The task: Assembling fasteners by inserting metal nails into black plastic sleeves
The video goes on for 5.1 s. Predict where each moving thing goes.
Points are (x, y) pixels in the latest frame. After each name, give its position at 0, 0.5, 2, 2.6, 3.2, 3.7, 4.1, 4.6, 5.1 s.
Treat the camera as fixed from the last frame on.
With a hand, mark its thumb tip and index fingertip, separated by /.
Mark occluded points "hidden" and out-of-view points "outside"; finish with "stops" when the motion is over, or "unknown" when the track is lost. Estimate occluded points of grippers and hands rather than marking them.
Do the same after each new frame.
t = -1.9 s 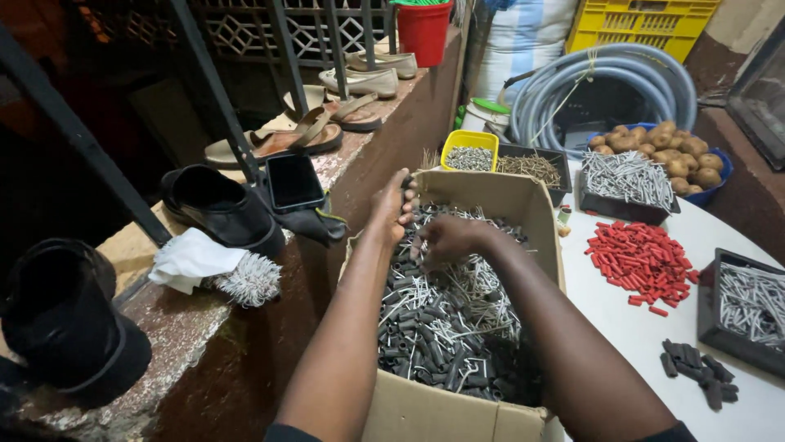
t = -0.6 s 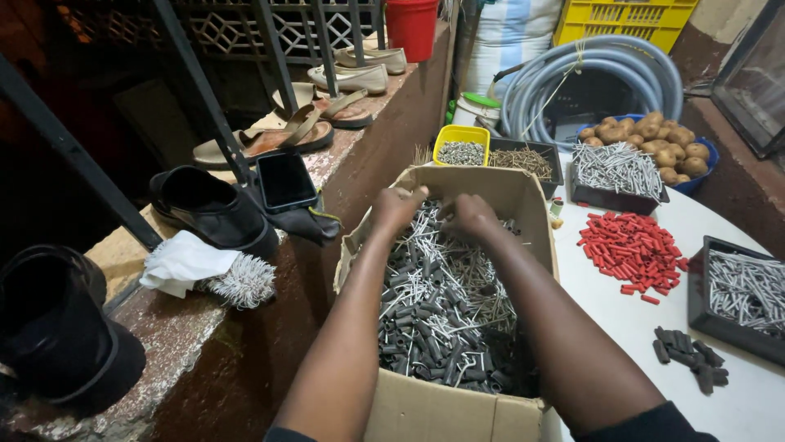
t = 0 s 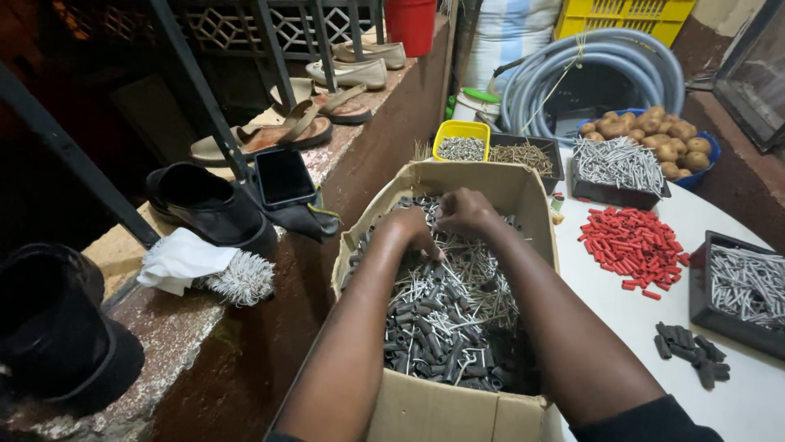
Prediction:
handful of black plastic sleeves: hidden hidden (388, 191) (397, 184) (394, 187) (397, 183) (497, 171) (678, 352) (722, 370)
left hand: (441, 258)/(423, 244) (430, 201)/(425, 202) (384, 165)/(391, 175) (399, 158)/(401, 173) (395, 157)/(396, 171) (384, 155)/(399, 170) (479, 130)/(493, 140) (675, 281)/(673, 281) (697, 321)/(681, 333)
right hand: (436, 226)/(441, 217) (450, 189)/(447, 195) (442, 195)/(448, 208) (407, 242)/(415, 234) (405, 246)/(411, 236) (444, 175)/(435, 177) (501, 166)/(482, 168) (665, 319)/(654, 307) (780, 365)/(746, 340)

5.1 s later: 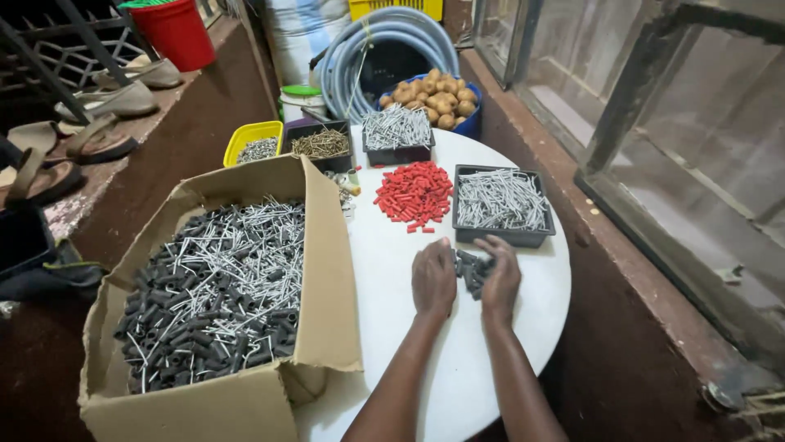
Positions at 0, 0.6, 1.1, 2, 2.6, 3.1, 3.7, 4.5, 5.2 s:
handful of black plastic sleeves: (470, 266) (462, 262) (448, 270) (408, 291) stops
red plastic sleeve: hidden hidden hidden hidden hidden hidden (190, 236) (415, 190) hidden
left hand: (443, 236)/(447, 249) (452, 253)/(455, 265) (431, 224)/(411, 208) (185, 286)/(191, 280) (176, 284)/(181, 289) (207, 276)/(202, 270) (188, 240)/(189, 244) (205, 260)/(182, 243) (213, 245)/(194, 233)
right hand: (505, 247)/(486, 237) (478, 259)/(464, 261) (431, 215)/(440, 198) (210, 281)/(220, 270) (200, 280)/(206, 274) (223, 268)/(226, 260) (191, 248)/(191, 228) (412, 190)/(416, 182) (232, 229)/(236, 221)

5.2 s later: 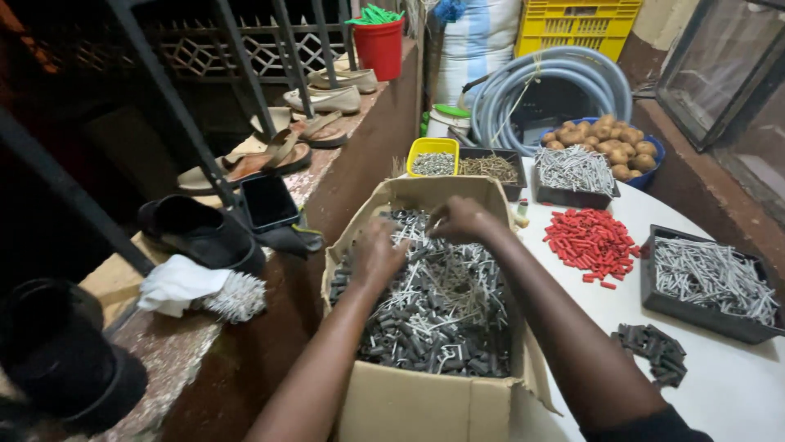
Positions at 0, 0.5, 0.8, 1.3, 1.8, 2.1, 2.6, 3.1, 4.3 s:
bunch of silver nails: hidden hidden (383, 221) (394, 200) (385, 209) (387, 218) (362, 212) (396, 197) (376, 228)
left hand: (411, 242)/(397, 226) (417, 224)/(412, 223) (386, 206)/(391, 208) (396, 199)/(393, 200) (380, 195)/(382, 197) (377, 187)/(389, 195) (350, 180)/(379, 192) (402, 198)/(404, 201) (374, 202)/(381, 204)
right hand: (430, 232)/(430, 225) (435, 220)/(433, 214) (419, 227)/(416, 229) (405, 216)/(404, 215) (403, 204)/(403, 214) (397, 235)/(397, 234) (392, 247)/(394, 246) (393, 217)/(396, 215) (404, 245)/(413, 241)

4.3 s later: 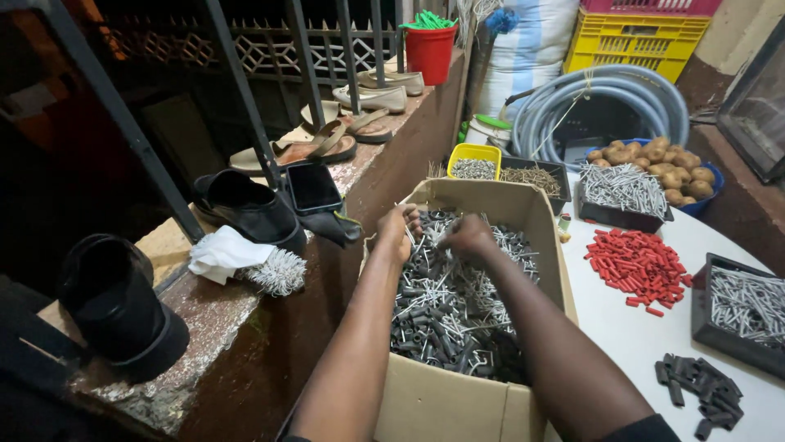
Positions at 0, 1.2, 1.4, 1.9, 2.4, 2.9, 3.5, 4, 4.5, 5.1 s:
bunch of silver nails: (408, 231) (431, 229) (429, 234) (441, 220) (504, 200) hidden hidden hidden hidden hidden
left hand: (409, 204)/(416, 208) (422, 198)/(436, 210) (432, 204)/(430, 208) (433, 205)/(442, 204) (423, 184)/(429, 202) (412, 187)/(422, 198) (420, 218)/(414, 226) (416, 237)/(414, 239) (413, 210)/(422, 221) (425, 197)/(437, 215)
right hand: (437, 250)/(446, 247) (441, 204)/(450, 201) (475, 208)/(481, 204) (434, 236)/(442, 214) (492, 211)/(513, 202) (423, 270)/(429, 261) (423, 252)/(428, 244) (441, 214)/(440, 214) (433, 236)/(436, 234) (440, 208)/(437, 209)

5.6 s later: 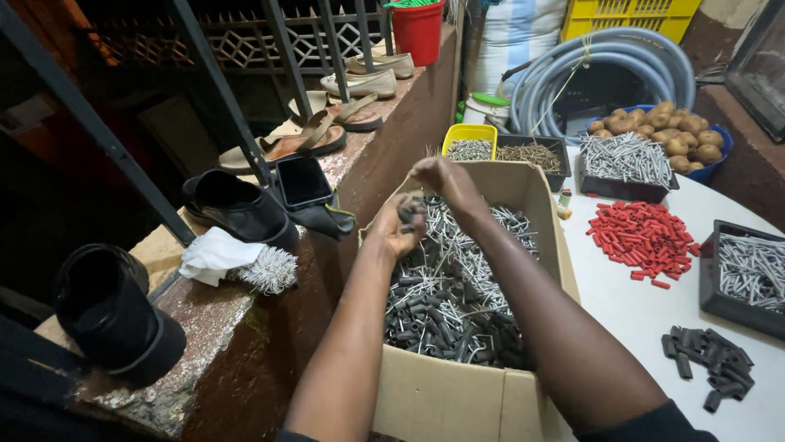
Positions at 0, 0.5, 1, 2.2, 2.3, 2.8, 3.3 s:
right hand: (417, 166)/(412, 174) (423, 251)/(423, 244) (431, 251)/(428, 242) (426, 188)/(432, 194) (433, 209)/(440, 207) (442, 224)/(443, 215) (456, 218)/(461, 204)

